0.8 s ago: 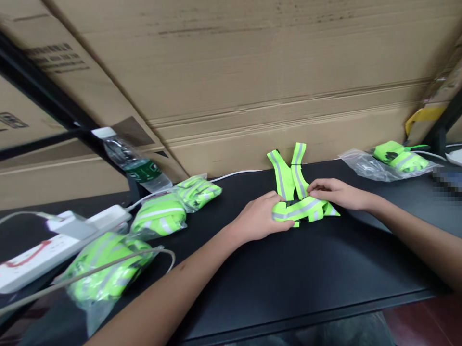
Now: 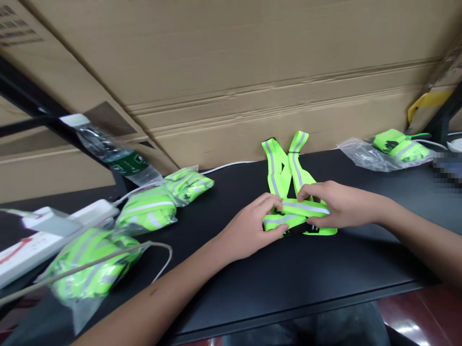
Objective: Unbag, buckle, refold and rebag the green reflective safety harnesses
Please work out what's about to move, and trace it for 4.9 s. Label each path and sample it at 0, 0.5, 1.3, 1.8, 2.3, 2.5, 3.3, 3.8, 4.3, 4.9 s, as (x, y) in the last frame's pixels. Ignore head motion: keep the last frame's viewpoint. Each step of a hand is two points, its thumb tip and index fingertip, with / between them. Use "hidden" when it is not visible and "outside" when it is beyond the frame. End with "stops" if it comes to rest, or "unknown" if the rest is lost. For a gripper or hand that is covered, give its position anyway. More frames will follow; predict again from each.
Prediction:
left hand: (285, 226)/(283, 213) (272, 223)/(279, 194) (215, 164)/(244, 187) (281, 221)/(268, 217) (292, 236)/(290, 219) (293, 237)/(289, 220) (275, 237)/(276, 226) (276, 227)/(262, 217) (278, 241)/(277, 225) (287, 234)/(287, 219)
right hand: (313, 220)/(301, 208) (362, 161)/(325, 144) (348, 237)/(338, 219) (311, 237)/(305, 209) (298, 235)/(293, 224) (296, 236)/(292, 225) (321, 217)/(311, 213) (321, 228)/(312, 211) (329, 232)/(306, 200) (330, 219)/(316, 198)

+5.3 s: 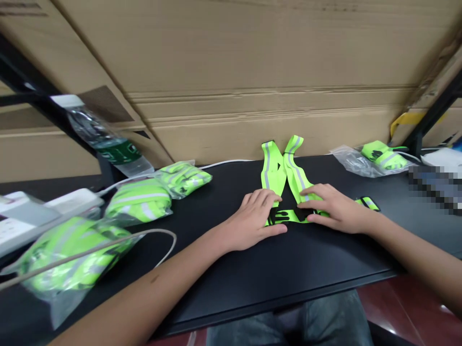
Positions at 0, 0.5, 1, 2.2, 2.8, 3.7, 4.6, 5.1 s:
green reflective safety harness: (289, 190) (288, 192) (288, 193) (288, 195) (290, 196) (288, 197) (293, 202) (281, 204)
left hand: (289, 225)/(284, 204) (289, 228)/(286, 205) (280, 229)/(281, 218) (281, 228)/(283, 208) (284, 234)/(285, 218) (274, 227)/(273, 219) (277, 236)/(273, 212) (224, 265)/(230, 233)
right hand: (311, 220)/(298, 207) (309, 218)/(308, 211) (304, 221)/(299, 216) (305, 234)/(294, 209) (304, 232)/(290, 227) (366, 234)/(354, 227) (355, 205)/(347, 198) (362, 242)/(348, 207)

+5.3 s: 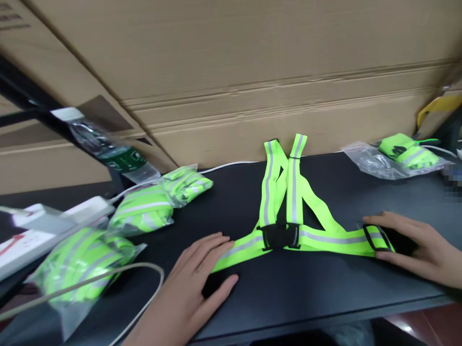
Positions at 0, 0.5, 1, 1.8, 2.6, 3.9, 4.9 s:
green reflective safety harness: (287, 213) (295, 216) (314, 226) (292, 219) (293, 221) (299, 217) (298, 229)
left hand: (230, 280)/(234, 247) (268, 265)/(278, 234) (247, 287)/(250, 252) (261, 243)/(256, 219) (282, 247)/(280, 220) (288, 268)/(309, 253) (281, 286)/(296, 266)
right hand: (380, 255)/(364, 225) (395, 298)/(397, 261) outside/(436, 238) (292, 222)/(299, 226) (295, 252)/(314, 251) (340, 275)/(325, 257) (334, 328)/(326, 273)

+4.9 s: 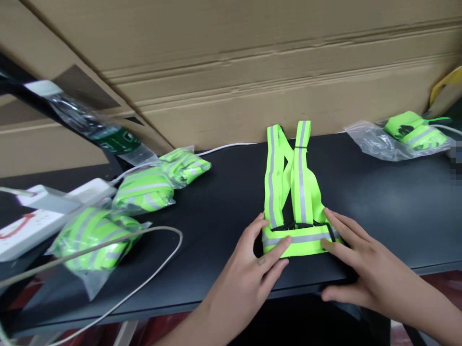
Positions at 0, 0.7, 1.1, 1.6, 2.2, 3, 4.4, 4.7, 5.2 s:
green reflective safety harness: (295, 207) (299, 235) (299, 215) (303, 215) (304, 214) (304, 218) (303, 217) (305, 217) (300, 215)
left hand: (277, 256)/(291, 240) (273, 302)/(293, 278) (287, 239)/(289, 245) (282, 226)/(288, 213) (310, 257)/(300, 227) (314, 262)/(306, 230) (296, 233)/(306, 222) (298, 233)/(304, 233) (297, 250)/(298, 224)
right hand: (323, 289)/(319, 246) (365, 301)/(337, 288) (335, 253)/(342, 262) (322, 225)/(319, 227) (319, 221)/(329, 223) (315, 248)/(316, 225) (317, 244)/(315, 233) (332, 269)/(317, 226) (331, 258)/(318, 238)

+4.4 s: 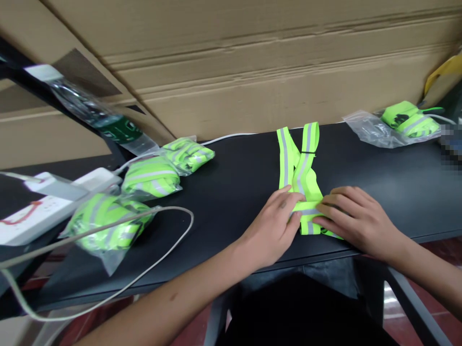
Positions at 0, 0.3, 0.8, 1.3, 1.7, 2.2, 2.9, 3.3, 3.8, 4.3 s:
green reflective safety harness: (305, 197) (306, 197) (302, 196) (309, 224) (304, 199) (303, 198) (306, 180) (305, 183) (309, 180) (309, 171)
left hand: (299, 211)/(308, 202) (300, 211)/(306, 212) (299, 226)/(300, 204) (289, 260)/(301, 246) (295, 192)/(293, 188) (298, 230)/(296, 205) (293, 164)/(290, 165) (304, 204)/(294, 179) (303, 184)/(297, 178) (302, 158)/(296, 162)
right hand: (318, 220)/(316, 211) (331, 241)/(317, 205) (330, 232)/(318, 216) (344, 264)/(330, 253) (318, 197)/(319, 187) (321, 227)/(320, 200) (315, 171)/(320, 176) (317, 206)/(322, 191) (325, 183)/(318, 181) (321, 157)/(315, 158)

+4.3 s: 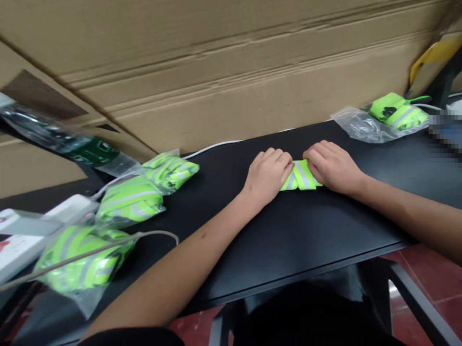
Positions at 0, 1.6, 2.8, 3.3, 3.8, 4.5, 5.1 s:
green reflective safety harness: (300, 176) (293, 148) (281, 141) (281, 141) (281, 141) (375, 96) (368, 103)
empty clear plastic bag: (359, 125) (359, 125) (359, 125) (359, 125) (359, 125) (340, 117) (299, 175)
left hand: (292, 164)/(286, 168) (299, 130)/(295, 139) (281, 134)/(282, 141) unknown
right hand: (311, 161)/(306, 162) (316, 129)/(290, 139) (295, 155)/(300, 134) unknown

